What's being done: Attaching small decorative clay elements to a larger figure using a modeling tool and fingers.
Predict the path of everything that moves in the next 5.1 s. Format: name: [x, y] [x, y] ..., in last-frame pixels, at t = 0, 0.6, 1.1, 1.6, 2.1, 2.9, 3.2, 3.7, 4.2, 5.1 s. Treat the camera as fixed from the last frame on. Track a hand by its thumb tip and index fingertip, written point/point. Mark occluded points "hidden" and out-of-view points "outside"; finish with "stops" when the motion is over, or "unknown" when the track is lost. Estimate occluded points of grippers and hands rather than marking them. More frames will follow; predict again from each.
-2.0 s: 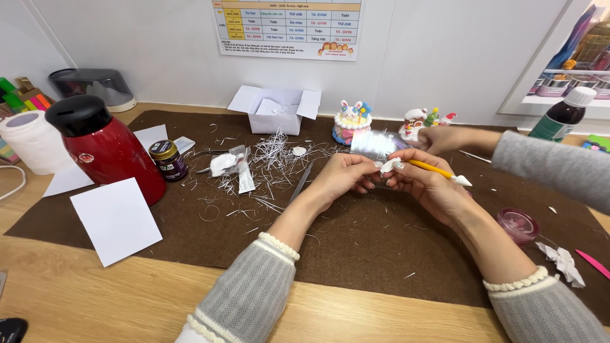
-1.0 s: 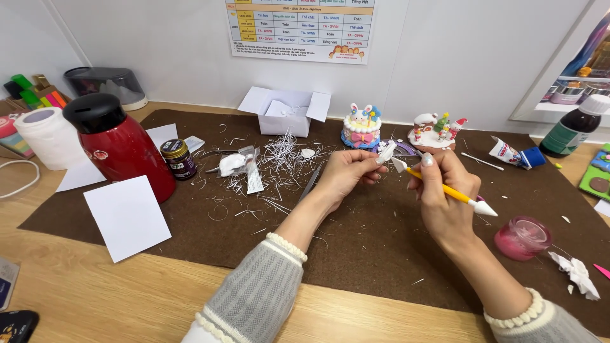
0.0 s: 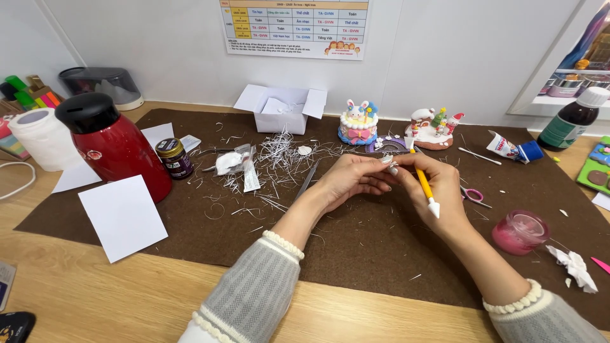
yellow modeling tool with white tips: [424, 184] [415, 190] [416, 188] [407, 190] [399, 197] stops
small crumpled white wad: [391, 165] [385, 180] [385, 179] [371, 158] [380, 164] [387, 170] [388, 173] [384, 170] hidden hidden
left hand: [388, 162]/[395, 170] [390, 177]/[385, 180] [393, 179]/[390, 183] [371, 157]/[377, 146] [380, 165]/[383, 156] [391, 158]/[393, 179] [392, 162]/[389, 175] [390, 156]/[381, 175] [390, 162]/[385, 179] [393, 176]/[393, 180]
right hand: [395, 168]/[389, 161] [390, 181]/[381, 169] [394, 184]/[389, 178] [402, 186]/[394, 174] [417, 191]/[409, 176] [385, 176]/[385, 164] [384, 180]/[384, 161] [377, 177]/[376, 163] [379, 180]/[378, 170] [391, 180]/[385, 163]

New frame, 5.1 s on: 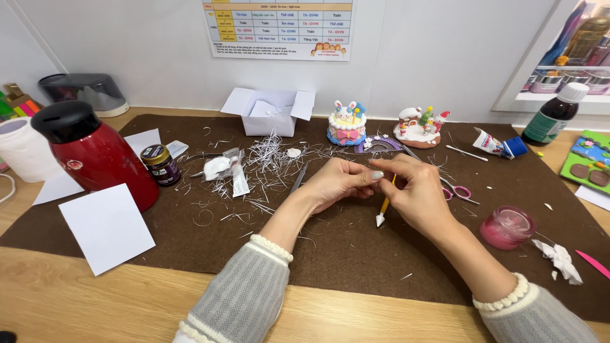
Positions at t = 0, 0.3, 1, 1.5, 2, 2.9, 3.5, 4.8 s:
small crumpled white wad: hidden hidden hidden [370, 172] [375, 172] hidden hidden [281, 109]
left hand: [380, 176]/[381, 180] [373, 164]/[374, 165] [379, 165]/[376, 175] [374, 164]/[370, 173] [377, 164]/[378, 177] [376, 162]/[390, 176] [377, 163]/[380, 168] [279, 118]/[283, 104]
right hand: [378, 181]/[371, 163] [384, 179]/[376, 155] [374, 178]/[371, 157] [370, 181]/[368, 158] [369, 177]/[366, 163] [389, 158]/[387, 164] [381, 162]/[375, 161] [391, 176]/[376, 164]

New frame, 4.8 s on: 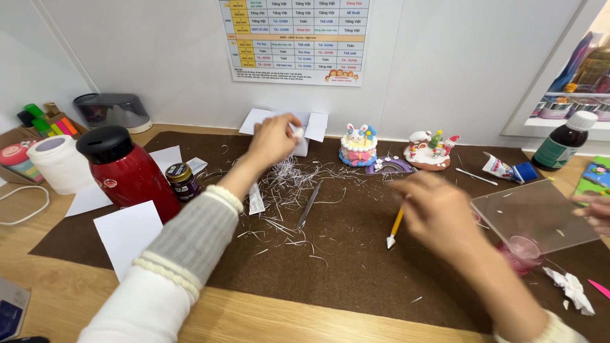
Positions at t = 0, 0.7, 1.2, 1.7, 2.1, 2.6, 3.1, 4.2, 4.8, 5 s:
yellow modeling tool with white tips: [398, 219] [401, 217] [402, 217] [388, 214] [464, 202] [525, 223] [518, 231] hidden hidden hidden
clear acrylic plate: [536, 217] [440, 218] [464, 190] [427, 270] [407, 255] [376, 222] [373, 227] stops
small plastic bag of white clay: [238, 185] [238, 185] [238, 185] [238, 185] [238, 185] [238, 185] [243, 183] [368, 202] [366, 203] [366, 207]
left hand: [296, 140]/[300, 127] [392, 231]/[380, 218] [407, 240]/[382, 218] [363, 205]/[365, 206] [436, 201]/[432, 200] [523, 221]/[518, 205] [256, 174]/[248, 157] [372, 178]/[375, 190] [372, 181]/[371, 194] [371, 182]/[369, 192]
right hand: [403, 200]/[389, 188] [464, 243]/[431, 204] [436, 212]/[416, 187] [459, 298]/[420, 255] [413, 267]/[391, 243] [353, 250]/[370, 207] [374, 234]/[366, 213] [369, 172]/[366, 193] [368, 189]/[370, 197] [373, 190]/[374, 198]

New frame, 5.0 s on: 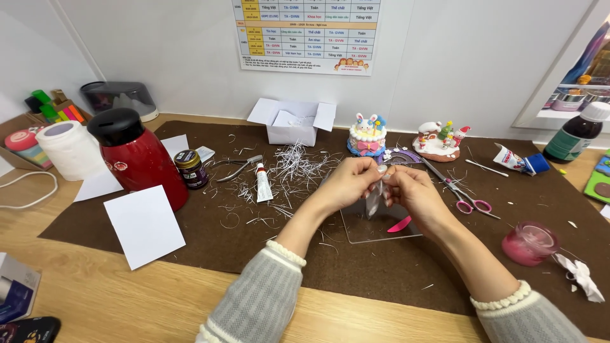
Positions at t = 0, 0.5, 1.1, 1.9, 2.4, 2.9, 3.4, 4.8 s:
small plastic bag of white clay: [375, 195] [391, 172] [387, 162] [385, 176] [386, 175] [379, 180] [379, 182] [362, 170]
left hand: [381, 170]/[379, 180] [382, 167]/[374, 178] [366, 159]/[368, 149] [376, 168]/[380, 180] [373, 172]/[384, 155] [373, 176]/[379, 166] [375, 178]/[383, 172] [361, 171]/[361, 165]
right hand: [382, 178]/[383, 186] [401, 177]/[394, 171] [400, 178]/[390, 161] [389, 178]/[386, 177] [397, 179]/[394, 173] [387, 187]/[385, 172] [390, 189]/[386, 186] [405, 178]/[401, 176]

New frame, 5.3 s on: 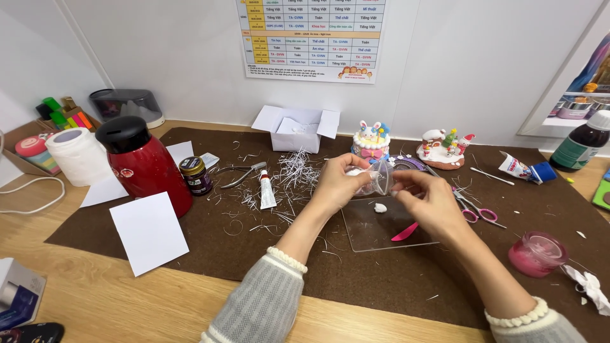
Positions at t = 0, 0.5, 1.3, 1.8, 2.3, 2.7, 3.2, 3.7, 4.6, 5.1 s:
small plastic bag of white clay: [372, 178] [370, 193] [372, 205] [372, 208] [367, 205] [339, 178] [322, 186] stops
pink plastic clay knife: [408, 231] [408, 231] [408, 231] [408, 231] [408, 231] [401, 235] [449, 237] stops
small white clay lump: [380, 208] [380, 208] [380, 208] [380, 208] [380, 208] [380, 208] [385, 202] [385, 186] [387, 191] [386, 192]
left hand: [374, 181]/[374, 171] [380, 173]/[381, 172] [384, 182]/[386, 184] [384, 177]/[383, 184] [390, 186]/[383, 194] [344, 188]/[336, 166] [383, 201]/[383, 202] [387, 182]/[381, 180] [389, 190]/[385, 193] [386, 186]/[374, 190]
right hand: [396, 197]/[392, 180] [393, 188]/[386, 193] [392, 191]/[390, 196] [388, 189]/[392, 205] [385, 196]/[389, 207] [402, 224]/[411, 216] [416, 202]/[409, 191] [385, 197]/[384, 189] [390, 201]/[390, 197] [389, 197]/[390, 194]

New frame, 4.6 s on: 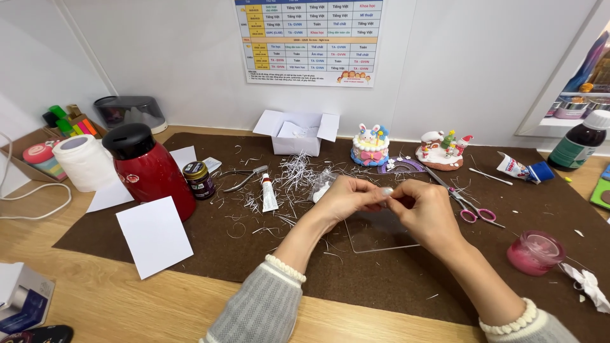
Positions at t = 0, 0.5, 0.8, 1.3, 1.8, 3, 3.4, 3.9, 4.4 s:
small white clay lump: [387, 193] [386, 194] [384, 189] [381, 180] [392, 177] [384, 190] hidden hidden hidden
left hand: [389, 193]/[385, 195] [386, 188]/[375, 192] [391, 186]/[380, 195] [385, 178]/[389, 186] [382, 172]/[392, 181] [381, 180]/[380, 189] [376, 233]/[372, 208] [377, 227]/[372, 201] [374, 226]/[370, 202]
right hand: [390, 203]/[390, 199] [389, 199]/[390, 196] [381, 199]/[386, 195] [385, 192]/[373, 180] [391, 182]/[390, 170] [394, 198]/[386, 192] [392, 220]/[383, 216] [385, 214]/[376, 212] [379, 221]/[374, 205]

